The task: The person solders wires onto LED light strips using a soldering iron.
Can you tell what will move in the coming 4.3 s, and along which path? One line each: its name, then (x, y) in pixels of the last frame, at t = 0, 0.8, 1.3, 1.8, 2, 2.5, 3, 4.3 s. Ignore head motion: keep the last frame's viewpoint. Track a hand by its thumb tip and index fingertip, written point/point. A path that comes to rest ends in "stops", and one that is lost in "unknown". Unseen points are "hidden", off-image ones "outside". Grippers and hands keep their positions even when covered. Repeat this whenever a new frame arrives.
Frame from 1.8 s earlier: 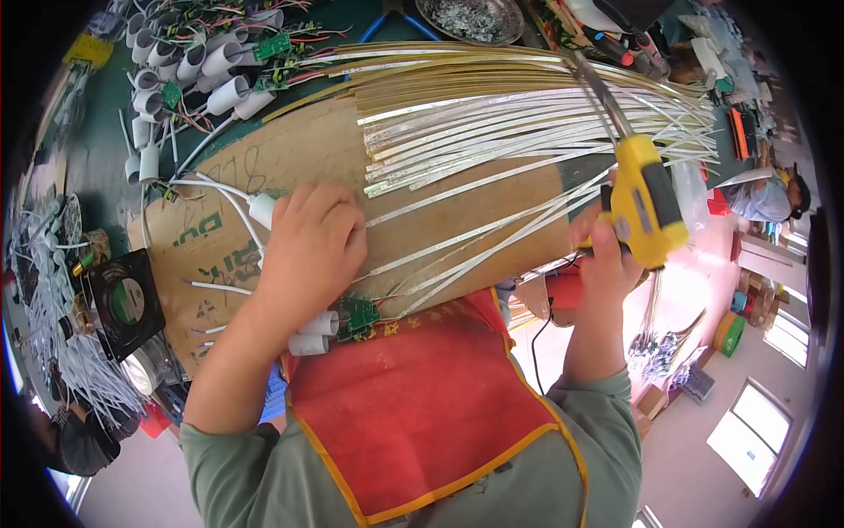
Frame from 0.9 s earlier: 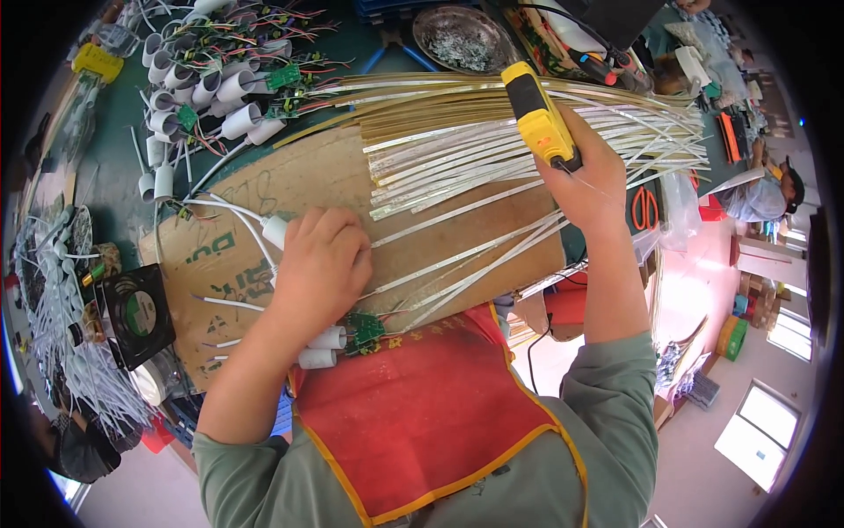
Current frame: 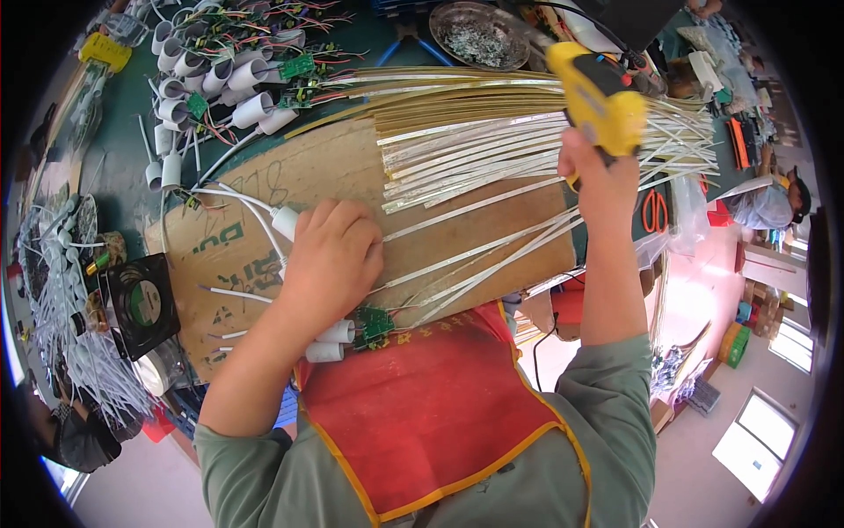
yellow soldering gun: (596, 99) (625, 163) (600, 223) stops
white lamp socket with circuit board: (286, 222) (283, 220) (303, 256) hidden hidden hidden hidden hidden
white LED strip: (481, 203) (470, 206) (478, 248) stops
bunch of white LED strips: (480, 180) (480, 180) (480, 180) (480, 177) (485, 185) (484, 195) (481, 193) (472, 195)
left hand: (374, 247)/(371, 242) (364, 255)/(366, 239) (369, 309)/(373, 293) (404, 225)/(408, 196) (405, 229)/(407, 205) (383, 232)/(379, 222) (381, 230)/(380, 222) (378, 222)/(363, 218)
right hand: (557, 134)/(564, 109) (611, 193)/(574, 163) (582, 261)/(549, 216) (579, 258)/(549, 211) stops

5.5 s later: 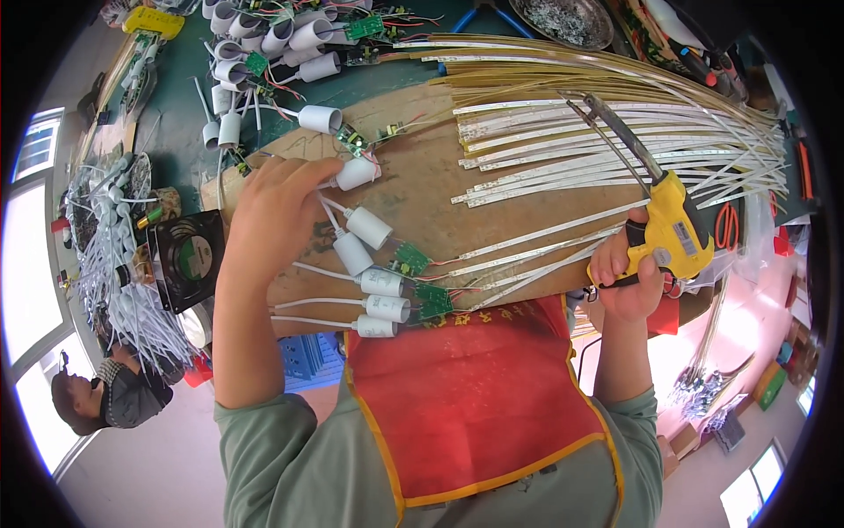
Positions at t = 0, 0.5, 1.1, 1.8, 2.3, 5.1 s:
yellow soldering gun: (675, 227) (676, 229) (674, 225) (624, 282) (581, 315) (582, 303)
white lamp socket with circuit board: (357, 172) (350, 180) (340, 191) (347, 191) stops
left hand: (317, 194)/(328, 169) (411, 172)/(425, 155) (428, 215)/(435, 207) (433, 222)/(447, 210) stops
right hand: (654, 263)/(627, 207) (651, 261)/(629, 207) (654, 261)/(625, 206) (593, 325)/(580, 267) (545, 345)/(548, 335) (545, 335)/(550, 339)

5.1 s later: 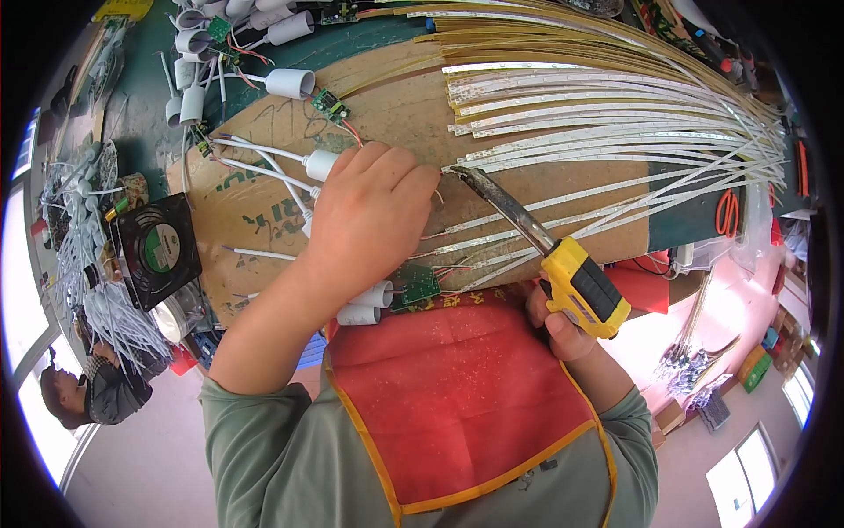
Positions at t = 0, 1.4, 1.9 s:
left hand: (412, 193)/(430, 179) (427, 184)/(425, 175) (426, 183)/(426, 173)
right hand: (541, 318)/(545, 320) (548, 322)/(540, 267) (542, 315)/(542, 300)

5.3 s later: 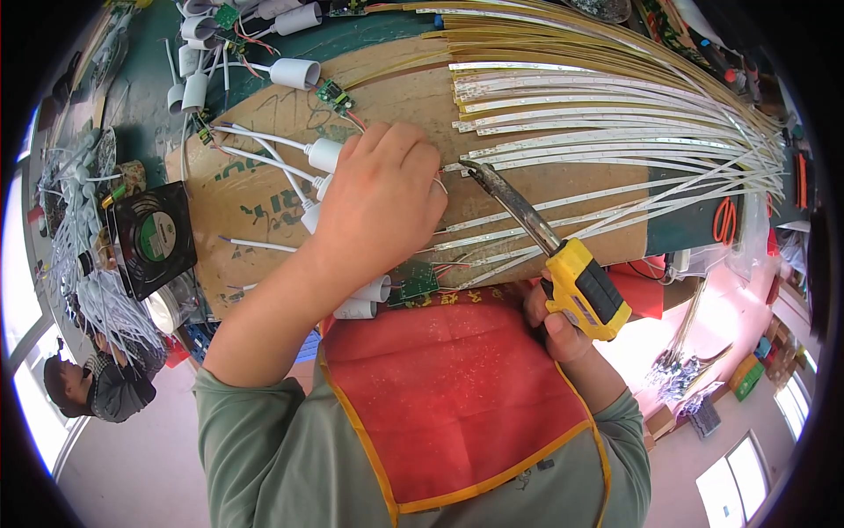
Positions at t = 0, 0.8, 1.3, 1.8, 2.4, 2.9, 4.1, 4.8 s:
yellow soldering gun: (584, 286) (585, 287) (583, 287) (582, 289) (578, 293) (572, 301) (586, 298) (644, 268)
left hand: (426, 179)/(427, 170) (431, 189)/(436, 174) (436, 179)/(435, 170) (432, 181)/(434, 173) (420, 195)/(432, 182) stops
right hand: (544, 317)/(545, 308) (543, 317)/(542, 320) (540, 317)/(543, 323) (539, 319)/(540, 317) (535, 323)/(538, 323) (536, 327)/(532, 312) (541, 329)/(544, 326) (599, 312)/(594, 232)

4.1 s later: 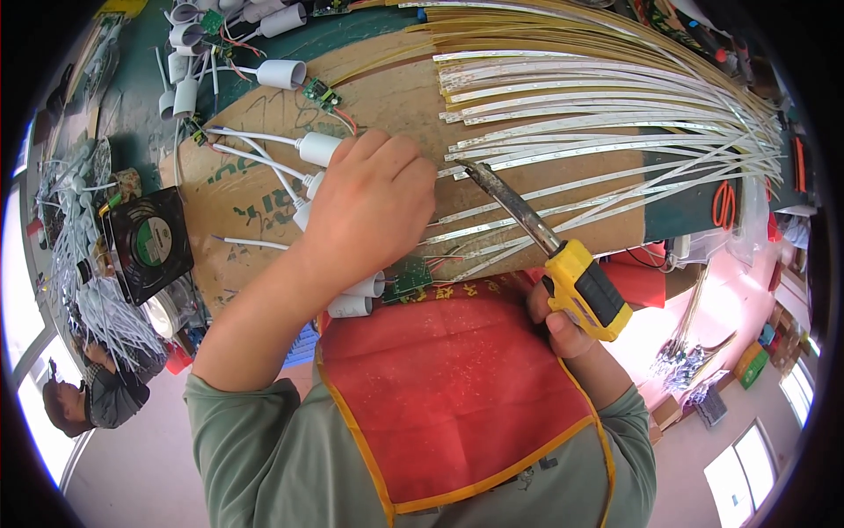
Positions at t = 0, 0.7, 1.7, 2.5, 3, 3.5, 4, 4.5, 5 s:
yellow soldering gun: (585, 288) (643, 254) (647, 246) (649, 243) (652, 244) (648, 246) stops
white lamp socket with circuit board: (319, 149) (319, 149) (326, 157) hidden hidden (352, 315) stops
white lamp socket with circuit board: (281, 74) (281, 74) (281, 74) (281, 74) (281, 74) (281, 74) (270, 79) (309, 137) (306, 144)
white LED strip: (541, 156) (546, 158) (533, 184) (531, 185) (545, 258) (552, 235) stops
left hand: (418, 188)/(424, 178) (417, 186)/(422, 179) (410, 222)/(418, 210) (348, 196)/(359, 168) (392, 317)/(395, 300) (323, 156)/(339, 131) (340, 138)/(352, 123) (392, 196)/(403, 182) (383, 210)/(396, 194)
right hand: (540, 321)/(544, 318) (598, 301)/(591, 220) (609, 289)/(594, 212) (615, 286)/(596, 210) (618, 286)/(597, 211) (616, 288)/(596, 212) (615, 289)/(593, 212) stops

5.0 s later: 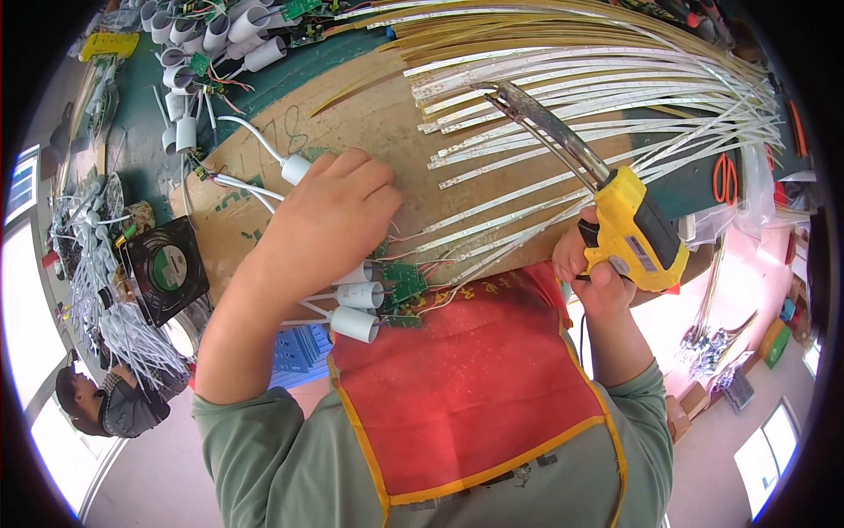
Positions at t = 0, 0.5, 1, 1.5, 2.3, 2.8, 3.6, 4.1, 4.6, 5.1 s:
yellow soldering gun: (636, 228) (632, 226) (612, 260) (581, 287) (575, 289) (574, 285) (583, 286) stops
white lamp socket with circuit board: (297, 169) (311, 170) (314, 178) (315, 183) stops
left hand: (376, 222)/(385, 206) (400, 201)/(404, 190) (403, 213)/(409, 197) (415, 197)/(419, 187) (420, 197)/(424, 186) stops
right hand: (603, 275)/(577, 199) (602, 277)/(578, 198) (578, 309)/(566, 237) (547, 317)/(544, 305) (542, 317)/(543, 310) (544, 312)/(539, 300) (546, 316)/(541, 299) (551, 318)/(548, 310) (554, 314)/(550, 303) (552, 313)/(547, 292)

